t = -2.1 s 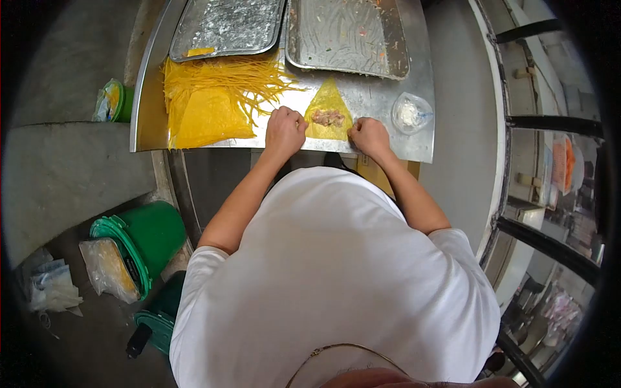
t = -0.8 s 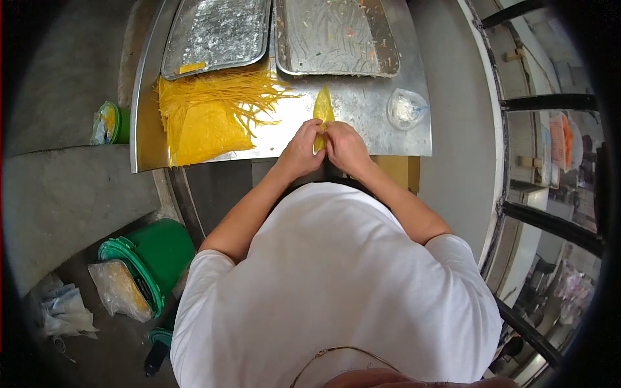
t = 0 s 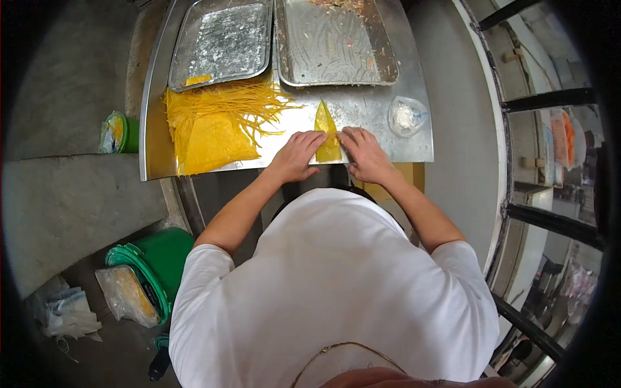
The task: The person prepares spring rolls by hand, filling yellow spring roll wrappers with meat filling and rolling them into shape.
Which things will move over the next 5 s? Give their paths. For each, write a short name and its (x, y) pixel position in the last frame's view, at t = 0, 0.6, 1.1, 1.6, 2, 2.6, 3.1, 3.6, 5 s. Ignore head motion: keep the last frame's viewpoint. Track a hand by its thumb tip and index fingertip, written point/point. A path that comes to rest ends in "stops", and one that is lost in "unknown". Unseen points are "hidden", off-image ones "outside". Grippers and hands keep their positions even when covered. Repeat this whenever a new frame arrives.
left hand: (317, 170)/(326, 135) (319, 157)/(326, 147) (325, 148)/(323, 139) (325, 142)/(325, 135) (326, 143)/(326, 132) stops
right hand: (353, 159)/(341, 135) (336, 158)/(332, 150) (334, 157)/(332, 150) (334, 146)/(335, 140) (335, 142)/(335, 135) (412, 126)/(404, 111) (379, 134)/(362, 116) (375, 122)/(363, 99) (341, 153)/(338, 138)

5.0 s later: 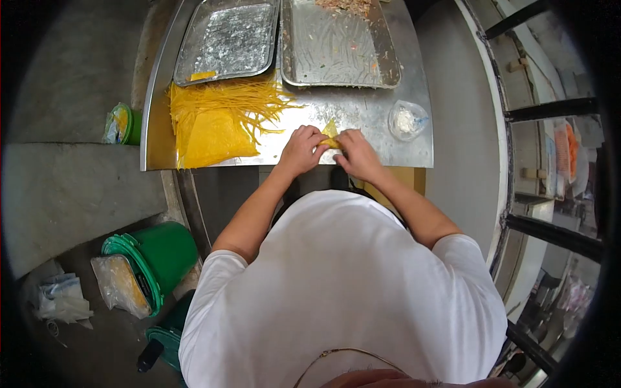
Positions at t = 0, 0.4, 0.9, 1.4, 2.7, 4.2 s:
yellow spring roll wrapper with filling: (330, 140) (331, 133) (331, 124) (333, 123) (321, 118) (221, 72)
left hand: (327, 147)/(326, 138) (327, 141)/(327, 131) (327, 131)/(329, 119) (315, 129)/(315, 114) (144, 130)/(128, 129) (147, 128)/(128, 129)
right hand: (339, 154)/(337, 139) (337, 140)/(338, 129) (337, 132)/(336, 120) (363, 117)/(373, 85) (329, 124)/(327, 119) (214, 96)/(215, 94)

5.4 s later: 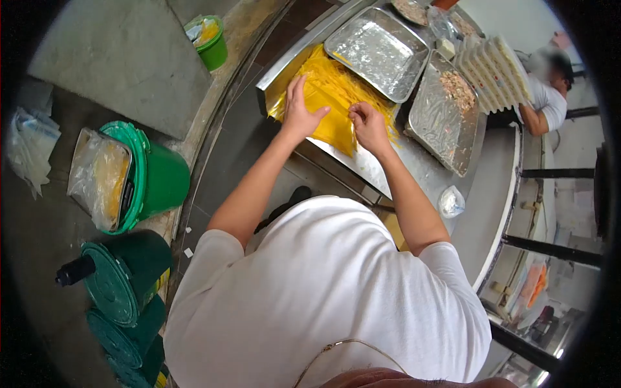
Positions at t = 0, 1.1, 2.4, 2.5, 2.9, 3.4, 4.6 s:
yellow triangular spring roll wrapper: (332, 121) (419, 179) (452, 214) (452, 216) (446, 218) (395, 157) (408, 159)
left hand: (325, 103)/(306, 76) (435, 161)/(426, 162) (464, 201)/(459, 200) (463, 204)/(458, 202) (458, 199)/(449, 199) (400, 124)/(389, 129) (393, 163)/(396, 159)
right hand: (353, 113)/(352, 110) (445, 160)/(442, 157) (471, 205)/(468, 197) (471, 207)/(467, 199) (466, 198)/(464, 196) (474, 169)/(472, 166) (412, 176)/(410, 177)

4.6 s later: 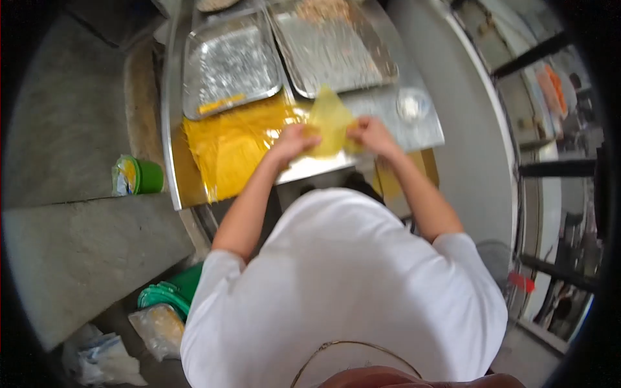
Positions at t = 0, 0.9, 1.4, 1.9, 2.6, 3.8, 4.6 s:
yellow triangular spring roll wrapper: (330, 124) (356, 130) stops
pile of meat filling: (323, 10) (323, 10) (315, 11) (320, 11) (321, 34) (337, 77) (346, 75)
right hand: (347, 134)/(348, 135) (364, 39)/(361, 35) (321, 3)/(322, 2) (319, 24)/(322, 25) (309, 11)/(314, 11) (327, 68)/(330, 71) (311, 36)/(312, 37)

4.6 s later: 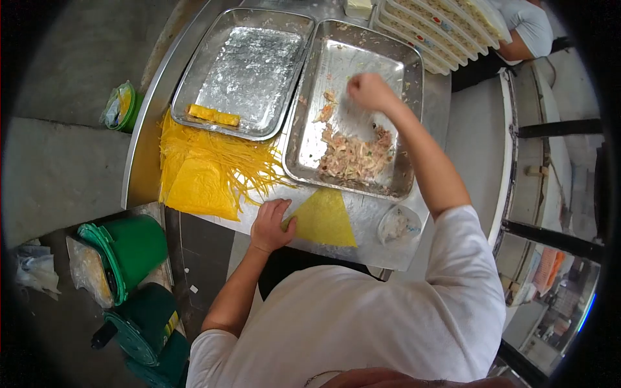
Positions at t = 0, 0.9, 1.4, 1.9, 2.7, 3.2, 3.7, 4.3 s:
pile of meat filling: (355, 156) (350, 157) (348, 163) (347, 161) (346, 162) (347, 166) stops
right hand: (348, 91)/(350, 90) (331, 49)/(333, 46) (307, 139)/(306, 141) (321, 148)/(318, 146) (369, 168)/(369, 169) (344, 111)/(342, 112) (319, 170)/(317, 168) (397, 91)/(394, 85)

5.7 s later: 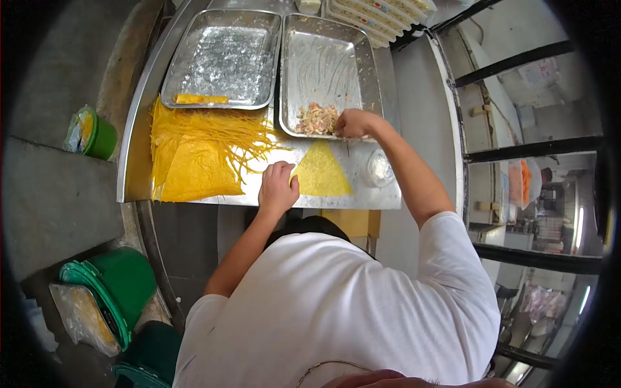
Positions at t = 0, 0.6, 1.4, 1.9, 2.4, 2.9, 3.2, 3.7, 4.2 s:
small portion of meat filling: hidden (331, 167) (317, 178) (313, 177) (323, 179) stops
left hand: (295, 179)/(293, 167) (295, 178)/(293, 166) (294, 178)/(293, 168) (295, 177)/(294, 168) (295, 177)/(294, 168) (294, 178)/(293, 169) (295, 179)/(294, 169) (298, 176)/(288, 167) (299, 184)/(289, 184)
right hand: (340, 135)/(340, 131) (331, 164)/(325, 164) (329, 179)/(328, 176) (314, 182)/(315, 171) (359, 164)/(349, 146) (337, 160)/(339, 124) (342, 171)/(347, 140) (349, 180)/(353, 175) (339, 183)/(341, 185)

